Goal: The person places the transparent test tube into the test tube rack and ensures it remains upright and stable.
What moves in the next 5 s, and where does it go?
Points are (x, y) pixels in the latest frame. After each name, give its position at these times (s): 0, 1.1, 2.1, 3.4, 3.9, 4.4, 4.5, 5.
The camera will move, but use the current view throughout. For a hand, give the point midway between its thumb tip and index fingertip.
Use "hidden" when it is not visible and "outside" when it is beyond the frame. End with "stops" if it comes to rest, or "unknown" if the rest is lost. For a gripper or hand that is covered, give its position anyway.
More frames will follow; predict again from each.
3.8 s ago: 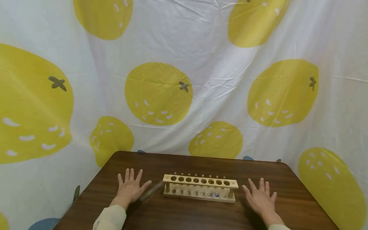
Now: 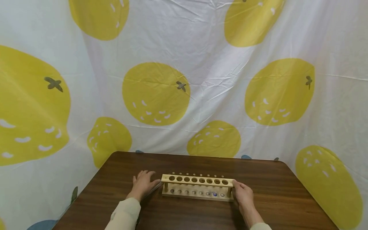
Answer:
transparent test tube: (151, 191) hidden (157, 178) (157, 160) (163, 160) (169, 157) (169, 157) (172, 158)
left hand: (161, 173) (164, 179) (162, 175) (162, 154) (170, 149) (174, 150) (175, 150) (176, 152)

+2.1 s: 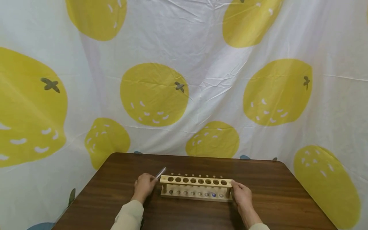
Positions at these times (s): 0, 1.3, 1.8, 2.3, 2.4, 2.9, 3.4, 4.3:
transparent test tube: (155, 180) (155, 161) (162, 161) (167, 158) (168, 158) (170, 159) (169, 164) (170, 174)
left hand: (160, 176) (161, 155) (168, 149) (173, 150) (173, 150) (174, 153) (173, 157) (174, 166)

